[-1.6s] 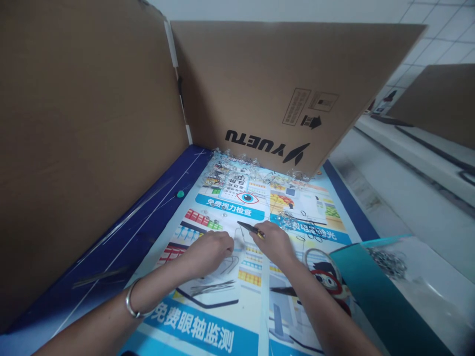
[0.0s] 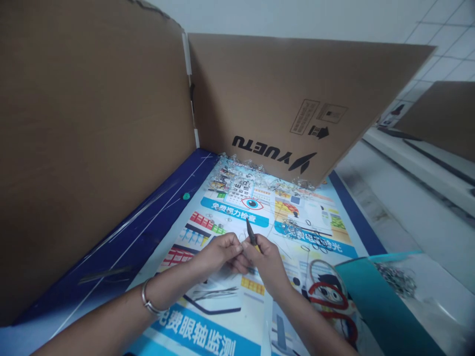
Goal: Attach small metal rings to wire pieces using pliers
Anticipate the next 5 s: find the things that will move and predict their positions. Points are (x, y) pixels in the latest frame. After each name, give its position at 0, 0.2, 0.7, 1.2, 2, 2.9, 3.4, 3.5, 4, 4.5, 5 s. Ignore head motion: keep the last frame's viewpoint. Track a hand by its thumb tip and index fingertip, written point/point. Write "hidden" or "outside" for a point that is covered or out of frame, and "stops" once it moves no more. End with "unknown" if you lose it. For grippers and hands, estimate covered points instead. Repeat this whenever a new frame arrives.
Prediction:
thin bent wire piece: (243, 245) (236, 238) (231, 237) (231, 238) (231, 239) (232, 238) (232, 238) (232, 238) (234, 235) stops
left hand: (244, 245)/(238, 251) (235, 232)/(230, 239) (229, 228)/(225, 233) (230, 230)/(225, 234) (229, 229)/(226, 236) (230, 228)/(227, 236) (231, 226)/(227, 235) (230, 226)/(227, 235) (232, 226)/(230, 233) (234, 230)/(234, 237) (233, 229)/(238, 225)
right hand: (246, 243)/(246, 248) (252, 241)/(252, 241) (261, 244)/(254, 240) (261, 245)/(252, 241) (259, 245)/(253, 240) (259, 244)/(253, 240) (259, 244)/(254, 239) (259, 243)/(254, 239) (256, 245)/(254, 244) (255, 251)/(258, 259) (257, 246)/(256, 246)

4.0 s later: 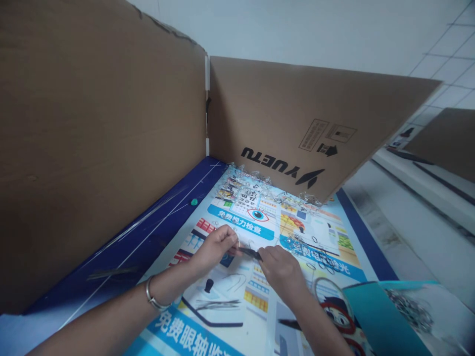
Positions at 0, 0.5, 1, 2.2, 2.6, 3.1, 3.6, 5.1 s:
black pliers with yellow handles: (256, 255) (258, 261) (257, 256) (256, 259) (256, 255) (248, 259) stops
left hand: (239, 235)/(236, 243) (242, 240)/(241, 247) (240, 238)/(244, 235) (241, 240)/(241, 245) (238, 237)/(238, 242) (239, 241)/(239, 250) stops
right hand: (261, 257)/(259, 256) (260, 264)/(263, 273) (262, 259)/(261, 258) (263, 258)/(261, 261) (261, 256)/(260, 252) (256, 260)/(251, 255) stops

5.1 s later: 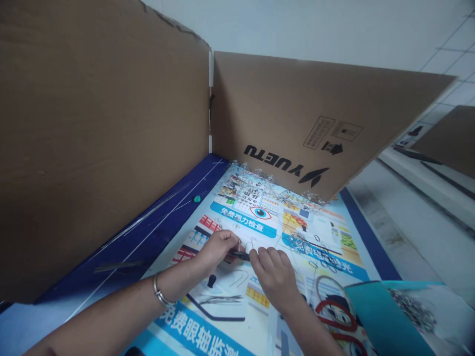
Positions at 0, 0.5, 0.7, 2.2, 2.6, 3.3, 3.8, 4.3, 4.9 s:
black pliers with yellow handles: (249, 257) (248, 257) (248, 257) (249, 262) (251, 259) (256, 256) (272, 240) (268, 243) (271, 244)
left hand: (242, 239)/(242, 248) (241, 238)/(241, 246) (241, 238)/(240, 246) (243, 239)/(242, 247) (241, 237)/(239, 245) (243, 240)/(243, 246) (241, 241)/(244, 247) (243, 244)/(242, 241) (238, 269)/(235, 269)
right hand: (257, 259)/(251, 253) (258, 259)/(251, 252) (257, 258)/(252, 252) (250, 267)/(255, 269) (252, 263)/(255, 262) (254, 259)/(256, 262) (269, 243)/(269, 243) (265, 244)/(265, 243) (266, 245)/(266, 243)

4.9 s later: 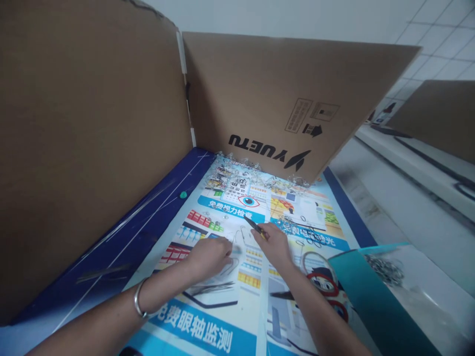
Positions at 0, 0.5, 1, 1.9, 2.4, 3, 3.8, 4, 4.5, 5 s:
black pliers with yellow handles: (259, 229) (257, 230) (257, 230) (253, 235) (246, 240) (245, 240) (245, 242) stops
thin bent wire piece: hidden hidden (234, 256) (234, 230) stops
left hand: (229, 258)/(226, 257) (222, 259)/(227, 257) (228, 256)/(227, 261) (224, 225)/(219, 229) (224, 224)/(218, 228) (226, 226)/(221, 229) (226, 227)/(220, 230) (227, 226)/(220, 229) (226, 223)/(221, 229) (229, 229)/(226, 235)
right hand: (254, 231)/(255, 229) (253, 232)/(254, 230) (253, 232)/(254, 230) (255, 235)/(253, 229) (252, 240)/(247, 235) (252, 241)/(246, 236) (250, 243)/(247, 237) (249, 243)/(247, 238) (246, 244)/(249, 243) (246, 247)/(251, 249)

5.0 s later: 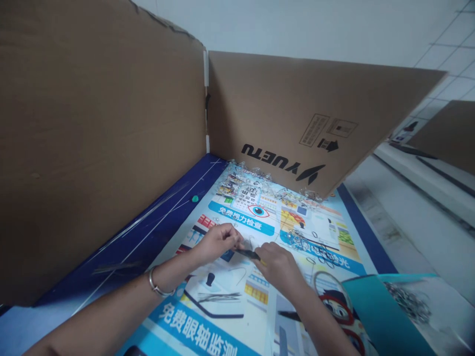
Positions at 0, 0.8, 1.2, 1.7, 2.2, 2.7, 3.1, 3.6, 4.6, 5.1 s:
black pliers with yellow handles: (254, 256) (248, 255) (247, 255) (247, 256) (247, 257) (248, 259) (249, 264) (253, 256) (262, 245) (262, 244)
left hand: (239, 238)/(236, 243) (238, 235)/(231, 239) (240, 236)/(232, 241) (240, 237)/(231, 241) (241, 235)/(233, 240) (241, 237)/(236, 243) (241, 240)/(237, 246) (231, 234)/(232, 240) (236, 261)/(238, 262) (229, 268)/(239, 263)
right hand: (255, 259)/(260, 261) (256, 257)/(250, 251) (255, 257)/(249, 251) (255, 256)/(249, 252) (251, 259)/(250, 254) (248, 264)/(252, 264) (247, 268)/(252, 269) (251, 259)/(251, 257) (259, 247)/(257, 244) (258, 246)/(257, 244)

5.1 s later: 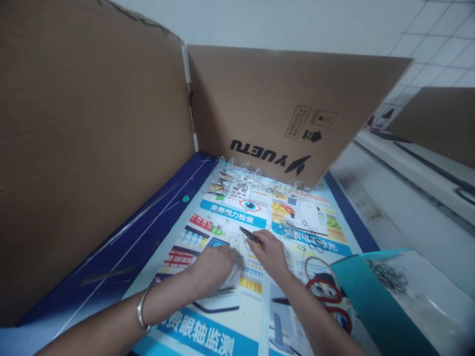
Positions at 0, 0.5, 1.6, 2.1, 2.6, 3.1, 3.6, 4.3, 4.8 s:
black pliers with yellow handles: (254, 237) (254, 238) (257, 263) (258, 265) (253, 259) (253, 260) (254, 262) (255, 255) (253, 253)
thin bent wire piece: hidden hidden hidden hidden (234, 255) (236, 255) (238, 255) (240, 244) (239, 240)
left hand: (223, 263)/(233, 258) (225, 262)/(234, 257) (223, 263)/(231, 261) (222, 264)/(230, 263) (226, 260)/(228, 262) (225, 262)/(229, 261) (224, 262)/(230, 261) (233, 246)/(230, 253) (233, 239)/(236, 241)
right hand: (250, 240)/(249, 237) (250, 240)/(248, 238) (256, 267)/(263, 268) (260, 269)/(267, 269) (253, 264)/(260, 266) (253, 263)/(263, 269) (254, 264)/(265, 270) (254, 258)/(263, 263) (252, 256)/(260, 263)

